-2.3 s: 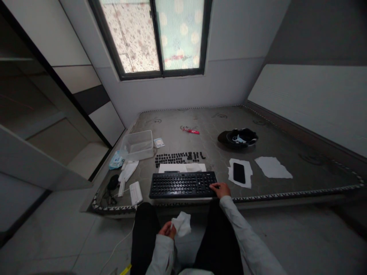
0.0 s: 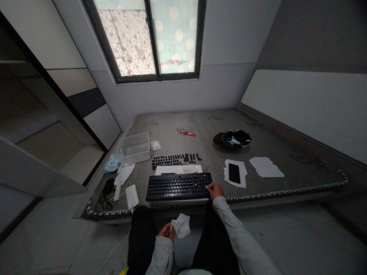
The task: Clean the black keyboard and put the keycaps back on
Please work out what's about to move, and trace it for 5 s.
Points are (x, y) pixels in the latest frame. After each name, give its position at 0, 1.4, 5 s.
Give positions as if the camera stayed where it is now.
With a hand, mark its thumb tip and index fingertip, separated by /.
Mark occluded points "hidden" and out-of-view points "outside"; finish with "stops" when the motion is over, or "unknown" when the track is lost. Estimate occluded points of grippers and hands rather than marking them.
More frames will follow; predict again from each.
long black keycap: (200, 160) (200, 160) (191, 162)
right hand: (207, 187)/(208, 189) (209, 187)/(213, 187) (194, 166)/(194, 166)

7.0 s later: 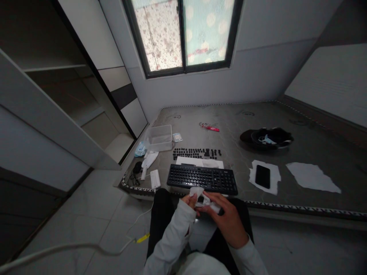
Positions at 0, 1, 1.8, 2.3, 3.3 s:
white cleaning wipe: (202, 199) (205, 203) (203, 201) (202, 202) (190, 211)
long black keycap: (201, 199) hidden (210, 202) (203, 202) (239, 190)
right hand: (205, 206)/(203, 195) (206, 202)/(204, 202) (209, 205)/(208, 201) (205, 206)/(204, 198) (238, 189)/(237, 188)

